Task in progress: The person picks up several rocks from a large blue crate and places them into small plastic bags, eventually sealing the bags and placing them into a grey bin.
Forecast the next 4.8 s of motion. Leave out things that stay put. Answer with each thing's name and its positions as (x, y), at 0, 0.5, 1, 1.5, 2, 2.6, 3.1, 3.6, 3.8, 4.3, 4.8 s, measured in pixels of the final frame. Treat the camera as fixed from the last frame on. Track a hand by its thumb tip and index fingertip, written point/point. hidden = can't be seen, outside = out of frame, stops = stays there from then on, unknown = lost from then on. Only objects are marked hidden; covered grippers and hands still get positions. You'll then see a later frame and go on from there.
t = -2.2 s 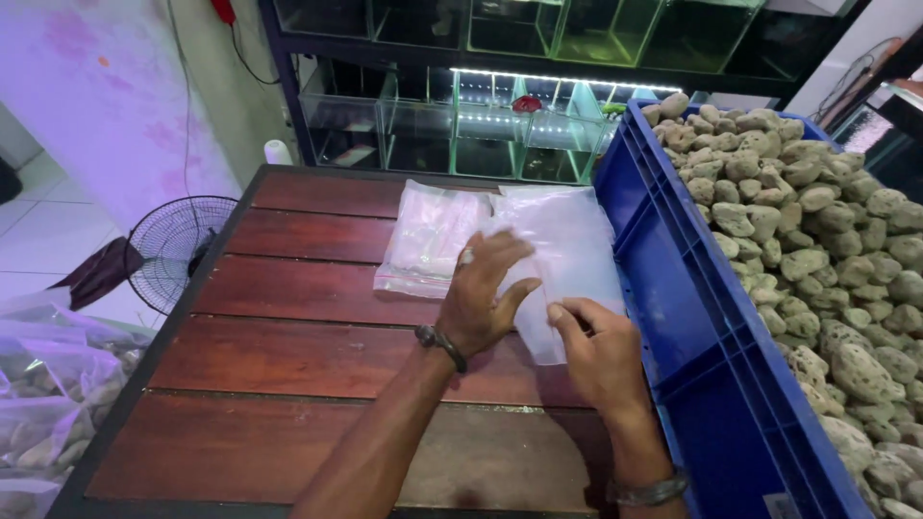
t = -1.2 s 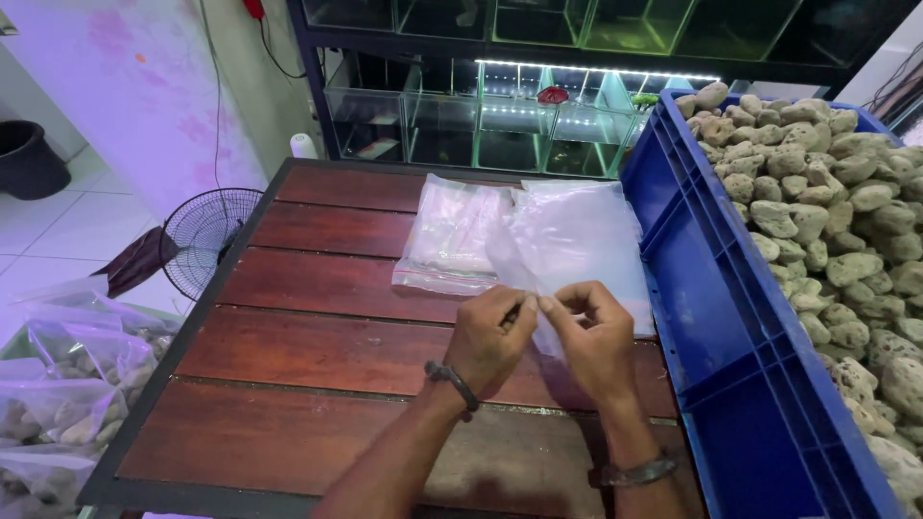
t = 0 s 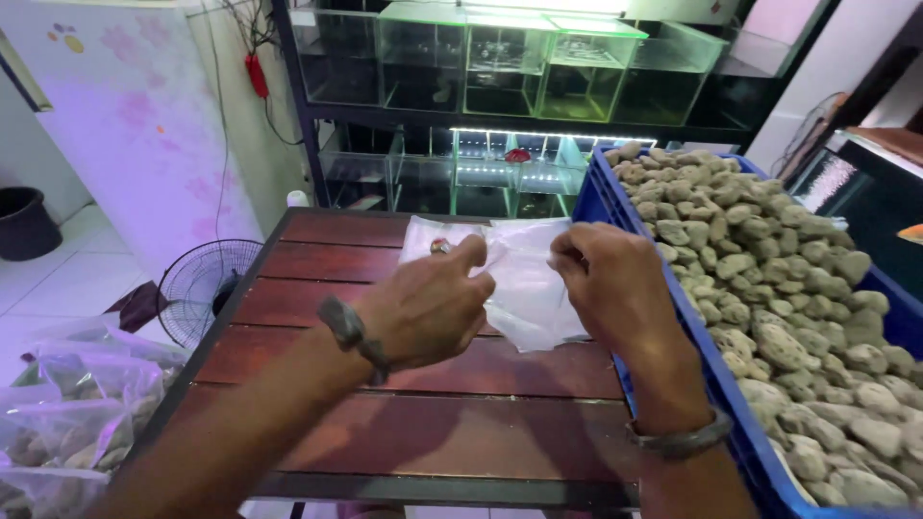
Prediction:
clear zip plastic bag: (528, 293) (509, 371) (590, 373) (661, 411) (662, 405) (695, 375) (677, 385) (679, 384) (654, 379) (638, 379) (640, 378)
handful of porous rocks: hidden hidden hidden (898, 427) (880, 432) (878, 410) (857, 325) (716, 312) (690, 320) (606, 413) (610, 413)
left hand: (478, 309)/(482, 292) (552, 288)/(562, 278) (632, 339)/(611, 325) (696, 384)/(683, 385) (690, 371)/(671, 373) (692, 339)/(697, 347) (689, 350)/(667, 361) (676, 353)/(667, 356) (657, 352)/(643, 359) (629, 351)/(614, 353) (639, 349)/(631, 354)
right hand: (558, 258)/(554, 251) (582, 297)/(599, 272) (671, 343)/(631, 302) (899, 398)/(878, 389) (860, 437)/(840, 409) (871, 412)/(884, 416) (817, 320)/(809, 342) (669, 289)/(667, 317) (653, 301)/(663, 321) (733, 360)/(718, 321) (736, 379)/(738, 372)

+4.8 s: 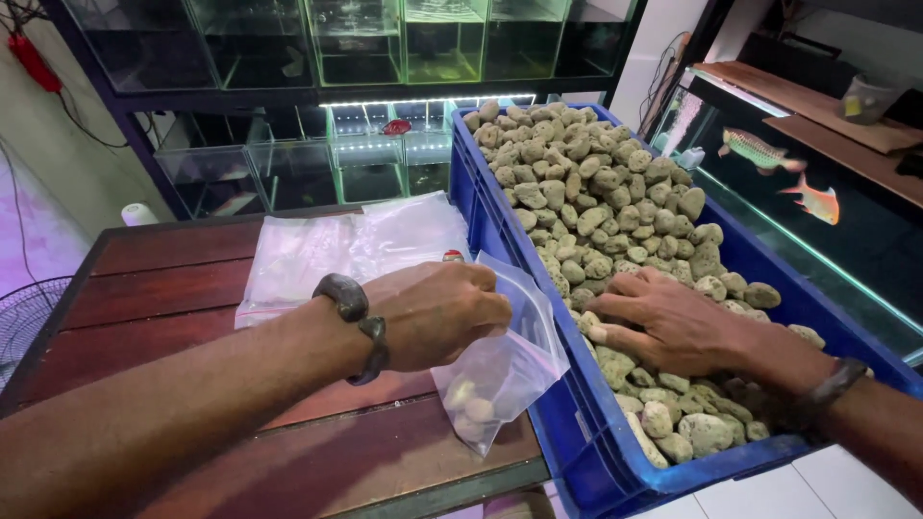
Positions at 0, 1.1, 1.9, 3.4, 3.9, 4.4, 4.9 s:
clear zip plastic bag: (502, 360) (495, 361) (480, 377) stops
handful of porous rocks: (472, 408) (466, 413) (462, 426) hidden hidden hidden hidden
handful of porous rocks: (613, 320) (635, 275) (521, 333) (466, 395) stops
handful of porous rocks: hidden hidden hidden hidden (586, 294) (584, 288) (627, 230)
left hand: (496, 330)/(491, 336) (486, 318)/(483, 332) (466, 327)/(477, 334) (466, 336)/(470, 345) stops
right hand: (598, 335)/(603, 324) (611, 254)/(617, 272) (492, 304)/(488, 319) (553, 330)/(534, 269) (564, 318)/(548, 286) (562, 321)/(560, 291) (603, 222)/(600, 228)

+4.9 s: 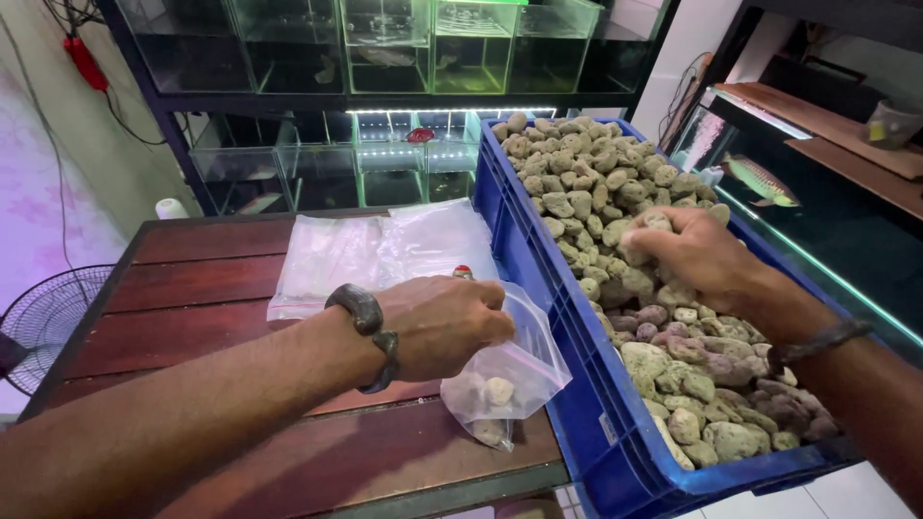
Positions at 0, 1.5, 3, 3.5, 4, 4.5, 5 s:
handful of porous rocks: (652, 239) (492, 380) hidden hidden hidden hidden hidden
handful of porous rocks: hidden hidden (685, 407) (689, 404) (697, 324) (687, 305) (529, 313)
left hand: (495, 340)/(499, 347) (480, 322)/(468, 340) (470, 320)/(469, 336) (477, 325)/(472, 343) (484, 333)/(477, 348) (485, 332)/(478, 350) (495, 342)/(488, 352)
right hand: (629, 231)/(624, 236) (652, 349)/(642, 323) (658, 413)/(652, 409) (660, 433)/(640, 399) (677, 294)/(674, 323) (663, 302)/(658, 300) (499, 279)/(500, 287)

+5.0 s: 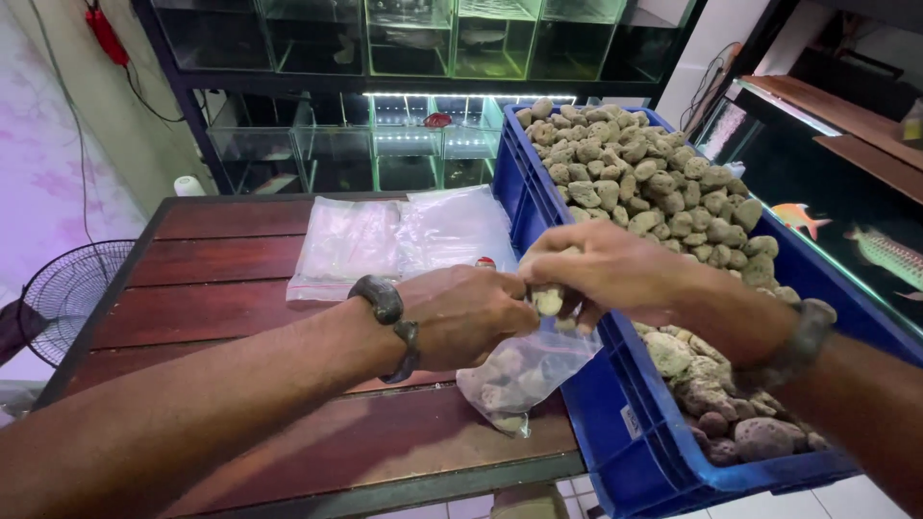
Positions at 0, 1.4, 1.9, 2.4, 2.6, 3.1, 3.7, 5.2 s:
clear zip plastic bag: (522, 366) (526, 350) (529, 348) (521, 362) (521, 348) (519, 354) (411, 324) (409, 314)
handful of porous rocks: (555, 303) (514, 368) hidden hidden hidden hidden hidden hidden
handful of porous rocks: hidden (717, 359) (706, 275) (541, 331) (508, 358) hidden hidden hidden
left hand: (519, 330)/(511, 340) (507, 312)/(490, 333) (505, 313)/(489, 335) (515, 327)/(502, 337) (507, 324)/(503, 336) (512, 340)/(512, 339) (361, 282)/(356, 285) (398, 263)/(402, 265)
right hand: (527, 267)/(526, 275) (689, 365)/(692, 360) (684, 237)/(674, 262) (508, 272)/(508, 305) (585, 254)/(581, 259) (568, 372)/(556, 329) (484, 296)/(480, 302) (438, 263)/(440, 260)

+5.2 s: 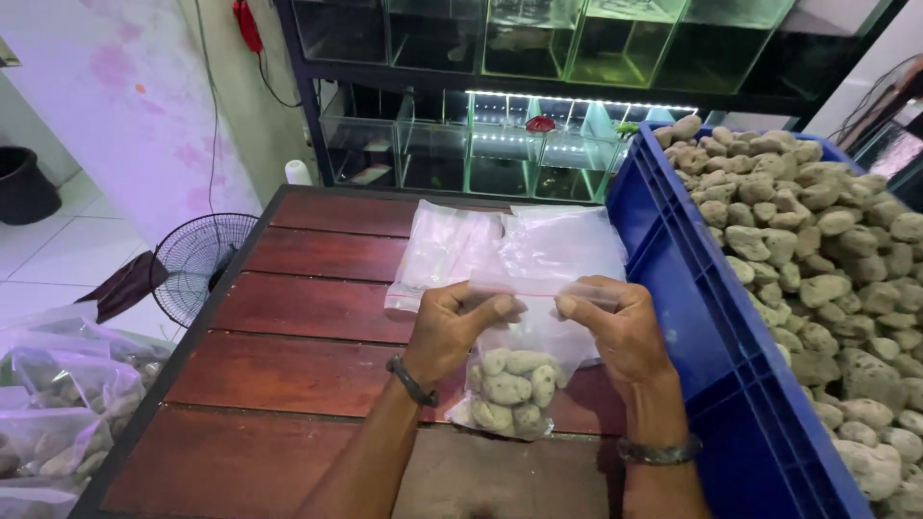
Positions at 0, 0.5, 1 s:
clear zip plastic bag: (519, 353) (523, 359) (527, 378)
left hand: (518, 297)/(519, 299) (536, 317)/(529, 311) (546, 342)/(546, 334)
right hand: (558, 301)/(560, 297) (556, 325)/(561, 326) (555, 346)/(557, 340)

